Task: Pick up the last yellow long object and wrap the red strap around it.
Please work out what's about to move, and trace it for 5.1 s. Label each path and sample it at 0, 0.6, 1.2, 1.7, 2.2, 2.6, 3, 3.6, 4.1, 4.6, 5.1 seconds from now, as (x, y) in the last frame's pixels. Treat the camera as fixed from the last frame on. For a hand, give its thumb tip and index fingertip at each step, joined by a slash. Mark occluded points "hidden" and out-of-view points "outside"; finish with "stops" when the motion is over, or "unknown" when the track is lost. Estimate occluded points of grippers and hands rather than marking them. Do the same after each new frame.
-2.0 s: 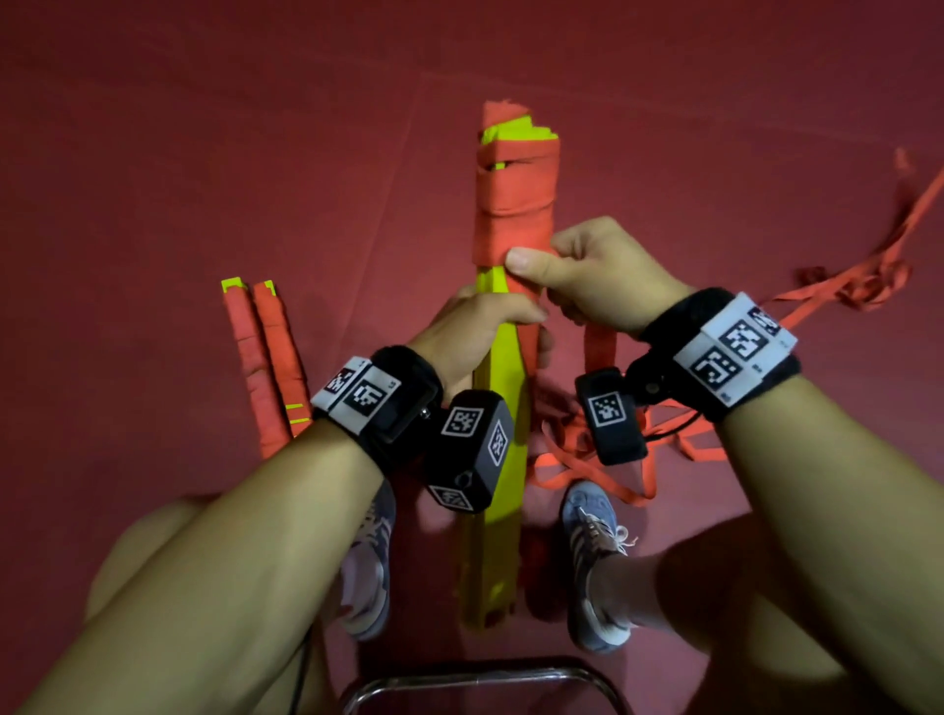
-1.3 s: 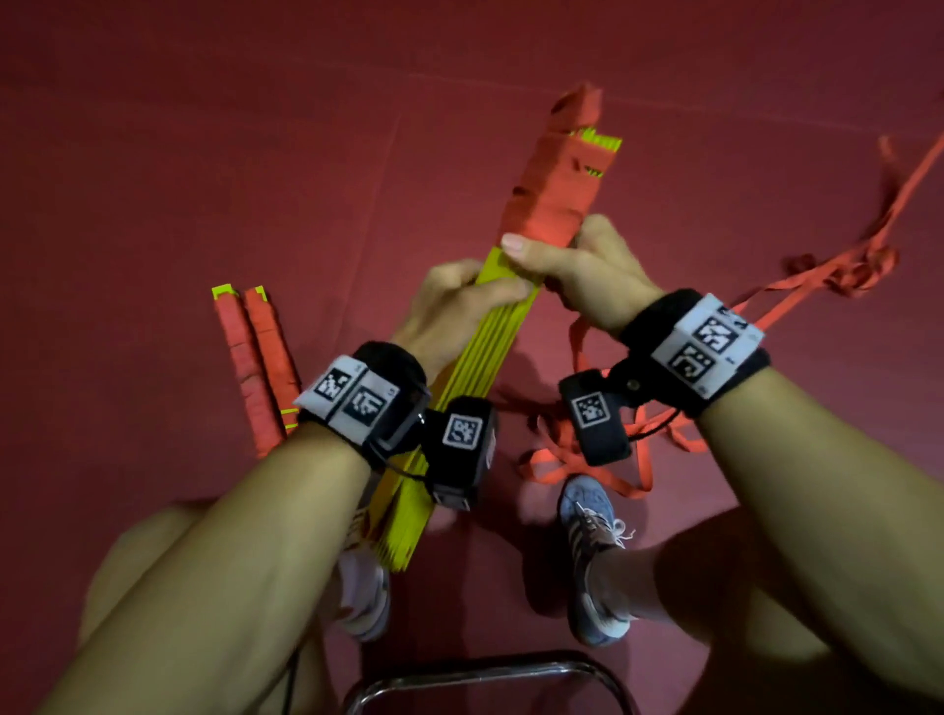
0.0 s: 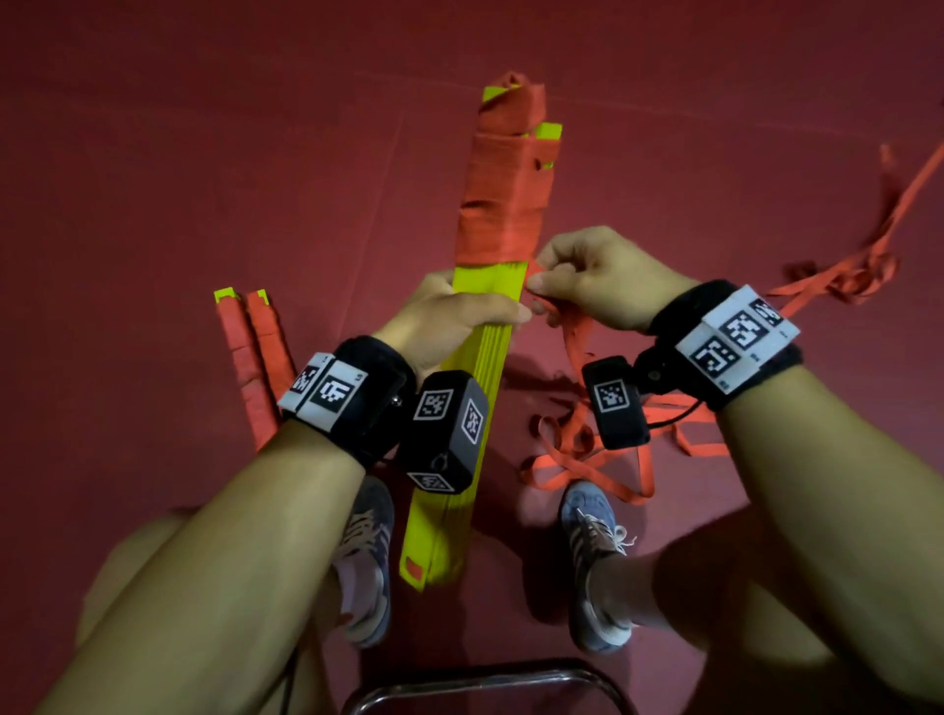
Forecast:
bundle of long yellow slats: (481, 327) (479, 301) (479, 296) (505, 328) (493, 327) (491, 334) (515, 312) (511, 306) (528, 307) (466, 289) (477, 303)
long red strap: (575, 332) (575, 347) (569, 333) (579, 345) (608, 320) (604, 386) (571, 331) (609, 419) (597, 343) (565, 342) (571, 313)
left hand: (526, 314)/(516, 315) (516, 289)/(500, 271) (508, 303)/(514, 296) (544, 295)/(545, 289) (551, 285)/(556, 281) (541, 328)/(523, 282) (558, 278)/(563, 283) (538, 287)/(517, 267) (573, 304)/(580, 309) (513, 284)/(493, 274) (527, 275)/(517, 274)
right hand: (528, 281)/(538, 292) (473, 230)/(525, 272) (489, 255)/(522, 271) (500, 221)/(535, 266) (515, 241)/(562, 273) (474, 253)/(524, 281) (510, 208)/(525, 253) (494, 227)/(543, 262) (520, 203)/(534, 253) (452, 210)/(497, 253) (480, 201)/(517, 255)

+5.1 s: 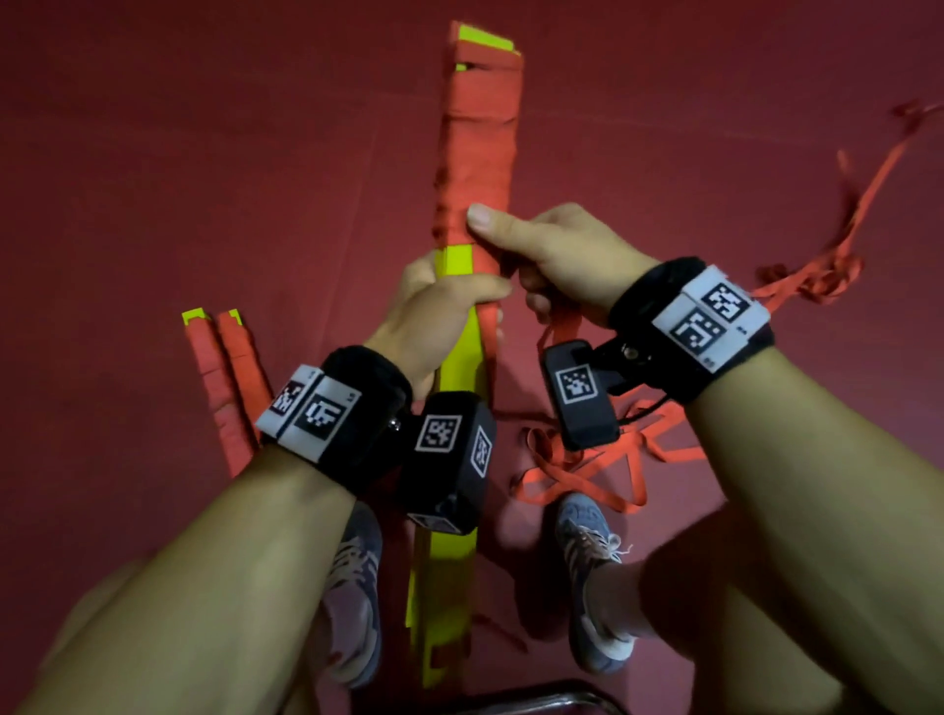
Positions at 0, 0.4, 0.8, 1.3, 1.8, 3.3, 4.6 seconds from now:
bundle of long yellow slats: (465, 317) (467, 321) (505, 309) (489, 308) (498, 300) (511, 318) (525, 298)
long red strap: (563, 324) (588, 361) (582, 334) (595, 353) (583, 329) (585, 332) (623, 350)
left hand: (516, 286)/(504, 285) (509, 287)/(513, 289) (551, 270)/(543, 294) (545, 276)/(521, 258) (523, 255)/(540, 298) (536, 271)/(562, 319) (559, 300)/(544, 302)
right hand: (464, 210)/(505, 265) (450, 243)/(525, 284) (513, 210)/(570, 248) (483, 235)/(533, 285) (493, 193)/(527, 270) (507, 225)/(555, 269) (530, 242)/(573, 290)

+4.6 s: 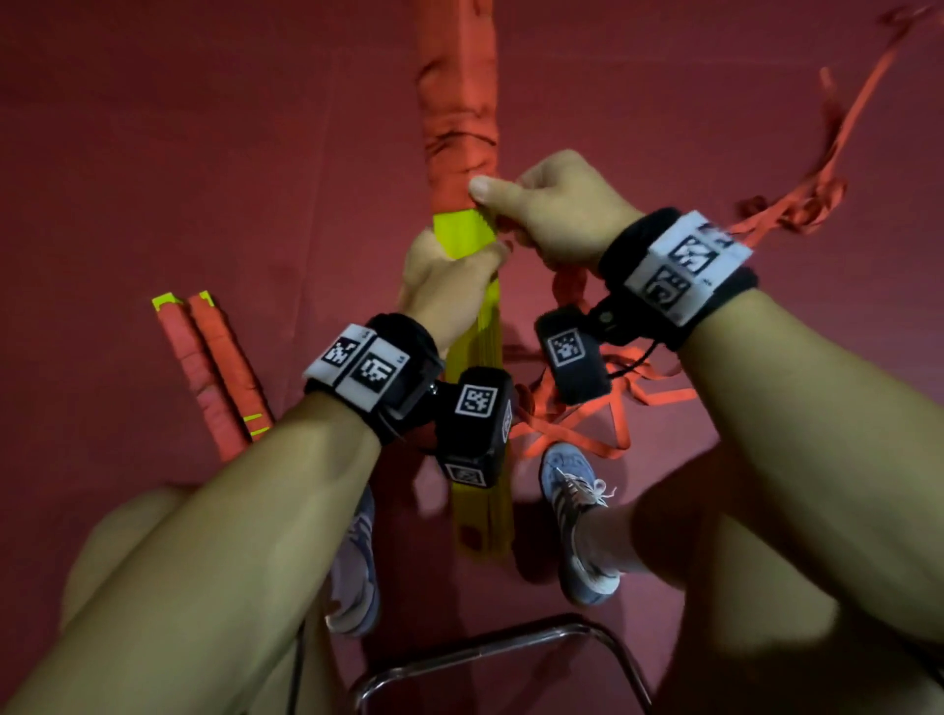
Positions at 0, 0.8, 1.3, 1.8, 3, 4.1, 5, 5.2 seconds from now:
bundle of long yellow slats: (468, 243) (426, 271) (420, 279) (416, 249) (428, 261) (411, 249) (390, 236) (384, 234)
long red strap: (569, 288) (529, 297) (533, 311) (508, 292) (508, 289) (532, 277) (519, 263) (517, 267)
left hand: (503, 242)/(491, 247) (465, 290)/(456, 248) (448, 286)/(433, 244) (460, 238)/(454, 231) (465, 236)/(469, 249) (449, 241)/(448, 246) (412, 241)/(431, 247) (407, 231)/(425, 236)
right hand: (464, 182)/(515, 230) (426, 210)/(467, 244) (422, 203)/(461, 252) (410, 157)/(438, 229) (409, 150)/(470, 216) (452, 212)/(467, 227) (474, 198)/(484, 199) (498, 210)/(478, 202)

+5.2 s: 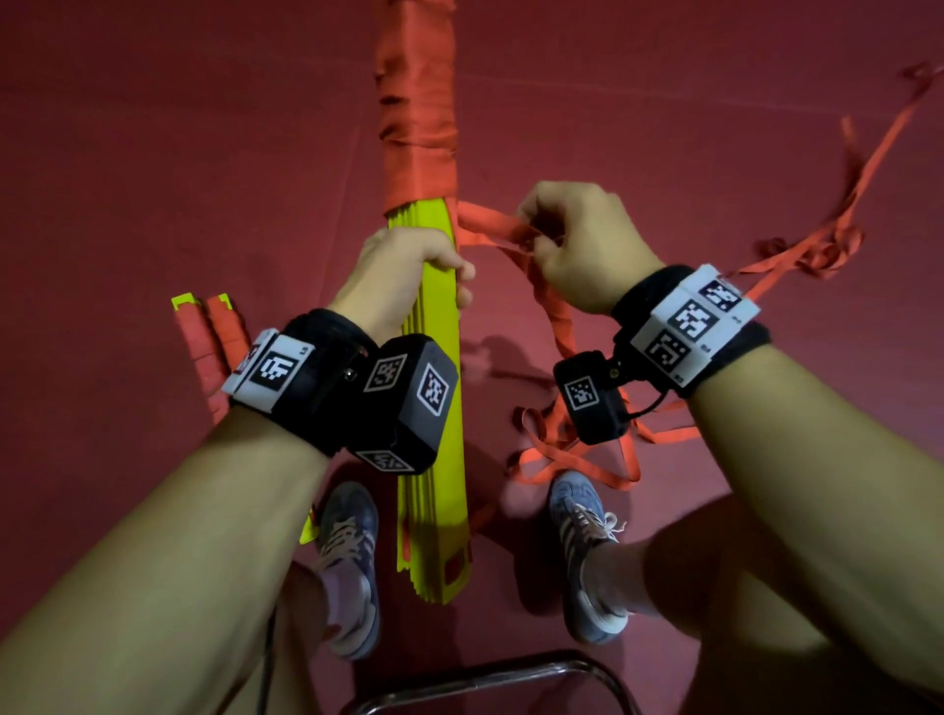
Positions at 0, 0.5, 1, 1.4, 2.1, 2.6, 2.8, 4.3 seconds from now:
bundle of long yellow slats: (428, 262) (415, 246) (430, 258) (415, 267) (514, 270) (487, 277) (488, 257) (465, 250)
long red strap: (555, 302) (516, 279) (513, 314) (555, 330) (578, 309) (596, 326) (592, 313) (546, 309)
left hand: (451, 261)/(468, 268) (436, 242)/(452, 250) (446, 298)/(471, 285) (454, 277)/(445, 262) (554, 287)/(565, 317) (507, 304)/(489, 289) (509, 283)/(483, 261) (497, 268)/(494, 274)
right hand: (540, 246)/(521, 236) (538, 320)/(545, 300) (456, 271)/(457, 277) (465, 237)/(479, 267) (532, 159)/(559, 209) (497, 267)/(530, 270) (477, 189)/(511, 240) (466, 192)/(522, 227)

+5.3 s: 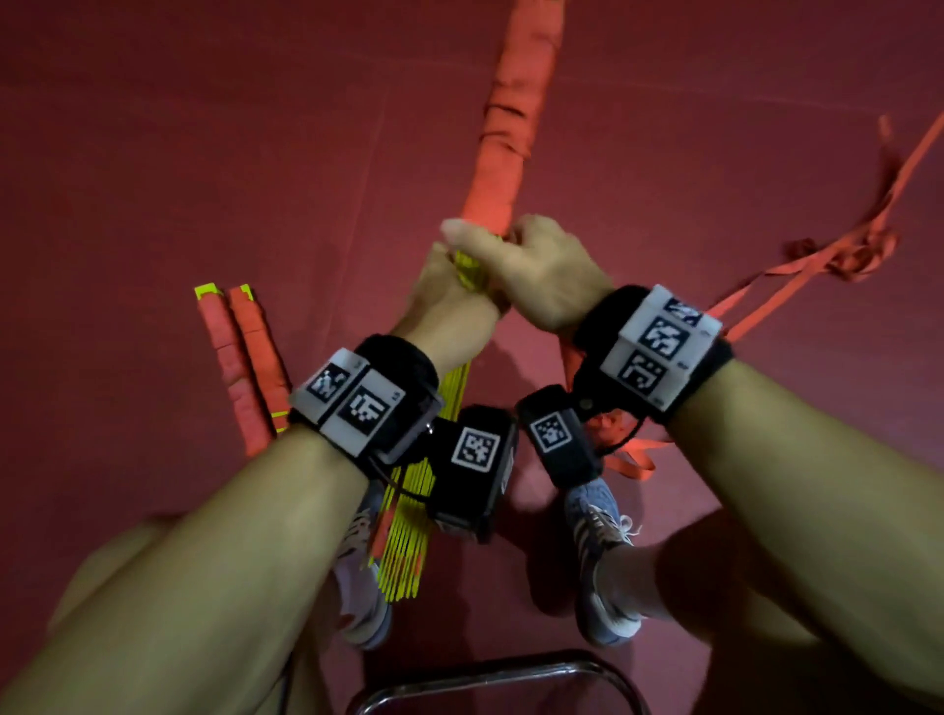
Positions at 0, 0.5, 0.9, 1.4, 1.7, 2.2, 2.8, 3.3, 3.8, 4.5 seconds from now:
bundle of long yellow slats: (475, 258) (510, 260) (495, 241) (521, 249) (516, 249) (489, 251) (503, 239) (503, 246) (507, 234) (499, 232)
long red strap: (572, 361) (572, 320) (596, 314) (589, 326) (582, 309) (596, 319) (594, 309) (588, 344) (575, 299) (581, 339)
left hand: (515, 283)/(497, 266) (527, 250)/(565, 282) (529, 263)/(511, 246) (549, 288)/(532, 252) (561, 261)/(578, 279) (542, 249)/(520, 255) (532, 276)/(511, 251) (516, 286)/(496, 251) (518, 218)/(543, 252) (517, 256)/(478, 262)
right hand: (446, 229)/(488, 271) (520, 202)/(549, 244) (502, 230)/(537, 269) (501, 207)/(546, 253) (525, 205)/(555, 248) (499, 227)/(550, 263) (514, 180)/(551, 225) (474, 219)/(526, 263) (493, 199)/(536, 237) (476, 205)/(536, 257)

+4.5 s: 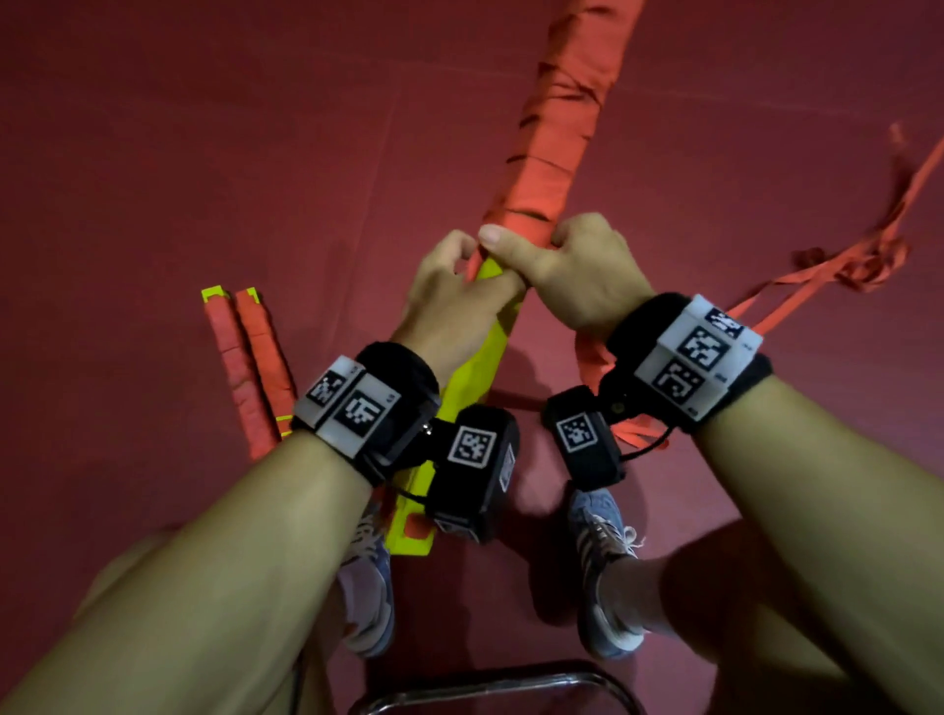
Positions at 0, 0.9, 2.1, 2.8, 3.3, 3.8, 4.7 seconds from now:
bundle of long yellow slats: (509, 248) (475, 214) (525, 238) (524, 237) (517, 250) (519, 245) (509, 245)
long red strap: (590, 357) (601, 312) (587, 331) (597, 348) (620, 341) (596, 348) (579, 344)
left hand: (527, 273)/(486, 277) (491, 178)/(499, 254) (570, 282)/(580, 315) (547, 308)/(499, 289) (557, 329)/(540, 317) (542, 298)/(520, 279) (537, 309)/(499, 264)
right hand: (486, 221)/(545, 273) (544, 222)/(544, 244) (508, 218)/(527, 263) (493, 232)/(544, 269) (491, 259)/(550, 293) (486, 235)/(548, 280) (495, 233)/(552, 265)

